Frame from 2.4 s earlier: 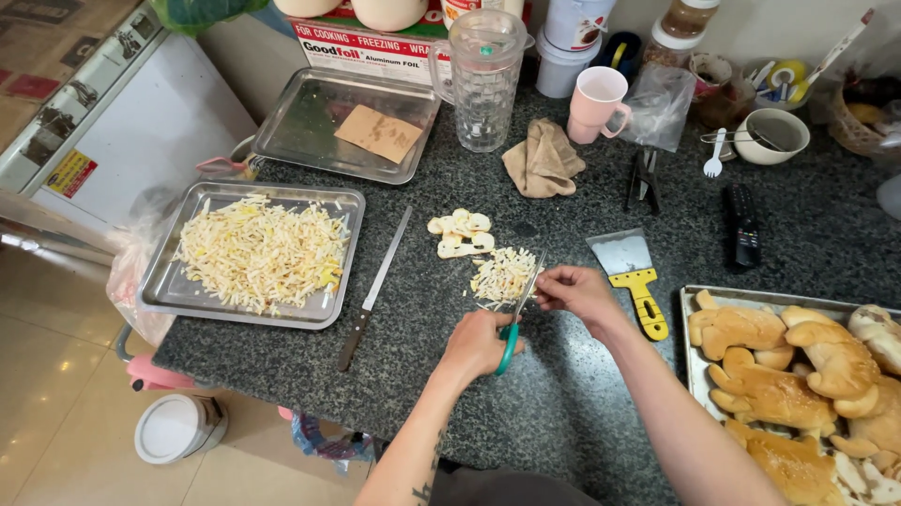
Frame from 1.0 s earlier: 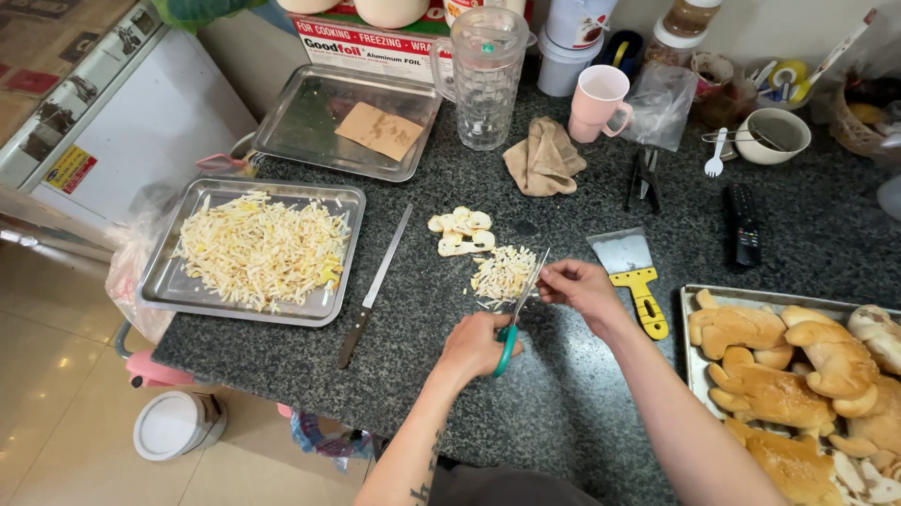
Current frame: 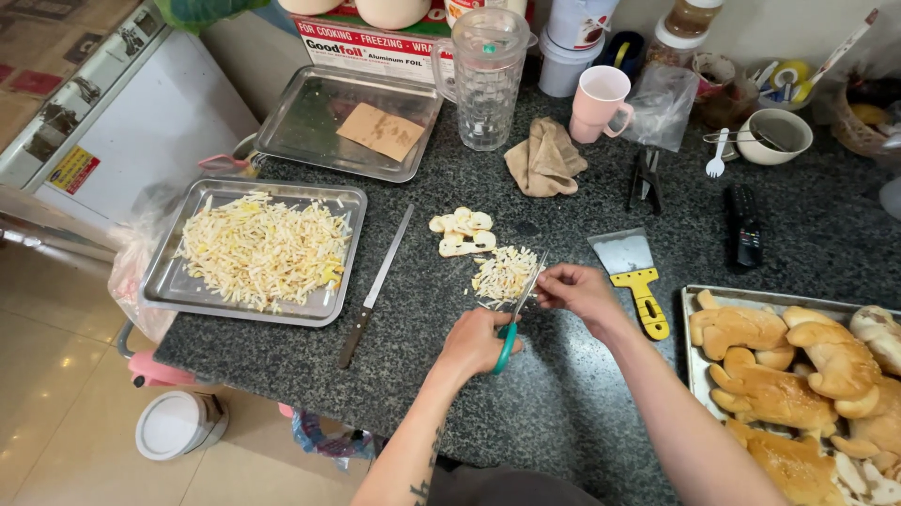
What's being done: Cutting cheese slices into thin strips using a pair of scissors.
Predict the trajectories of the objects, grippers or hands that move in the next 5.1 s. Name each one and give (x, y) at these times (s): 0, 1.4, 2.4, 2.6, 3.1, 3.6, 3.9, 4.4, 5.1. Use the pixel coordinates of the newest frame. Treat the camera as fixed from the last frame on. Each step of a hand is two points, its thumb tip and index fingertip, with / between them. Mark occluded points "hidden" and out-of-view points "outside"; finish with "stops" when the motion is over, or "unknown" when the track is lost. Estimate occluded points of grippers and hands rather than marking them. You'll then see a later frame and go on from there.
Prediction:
green-handled scissors: (512, 320) (514, 320) (509, 317) (513, 318) (513, 319) (512, 321) (507, 326) (476, 306) (407, 281)
left hand: (522, 343)/(518, 334) (521, 345)/(518, 337) (519, 342)/(513, 325) (524, 344)/(518, 325) (523, 343)/(519, 333) (517, 347)/(517, 337) (513, 348)/(509, 341) (474, 327)/(476, 305) (415, 302)/(381, 274)
right hand: (539, 278)/(539, 280) (542, 271)/(541, 274) (545, 266)/(543, 268) (543, 268)/(541, 268) (542, 269)/(540, 271) (540, 274)/(538, 277) (538, 278)/(537, 281) (535, 268)/(533, 278) (490, 218)/(481, 205)

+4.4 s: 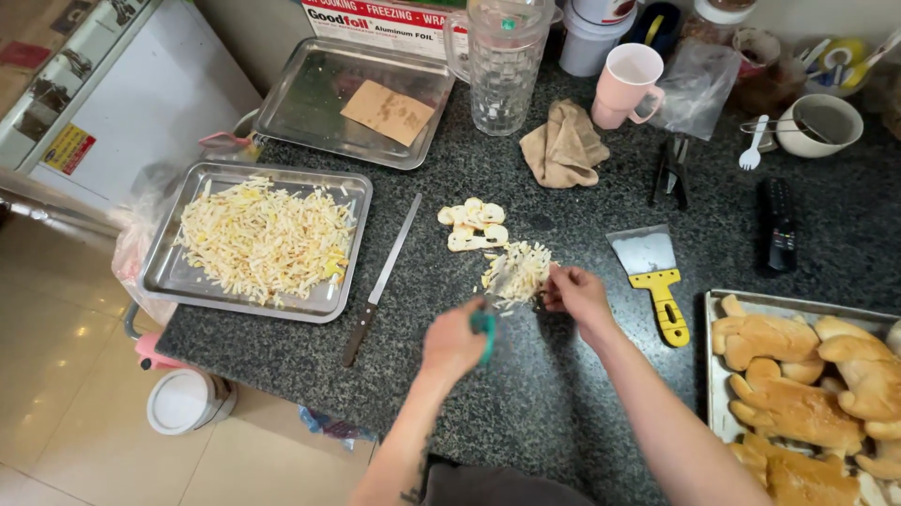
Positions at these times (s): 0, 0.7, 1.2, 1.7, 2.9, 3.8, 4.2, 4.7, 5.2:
green-handled scissors: (490, 309) (419, 279) (417, 276) (413, 282) (525, 312) stops
rounded pale cheese slice: (491, 214) (491, 214) (502, 215) (548, 220) (558, 268) stops
left hand: (488, 332)/(490, 307) (426, 301)/(392, 271) (425, 297)/(391, 269) (426, 299)/(398, 273) (534, 343)/(525, 323) (534, 347)/(525, 325) (532, 350)/(525, 340) (529, 347)/(521, 326) (532, 346)/(523, 322)
right hand: (554, 269)/(551, 280) (509, 214)/(500, 199) (508, 221)/(508, 211) (550, 227)/(547, 217) (549, 270)/(551, 270) (549, 274)/(550, 276) (547, 276)/(549, 279) (553, 273)/(555, 276) (544, 275)/(547, 277)

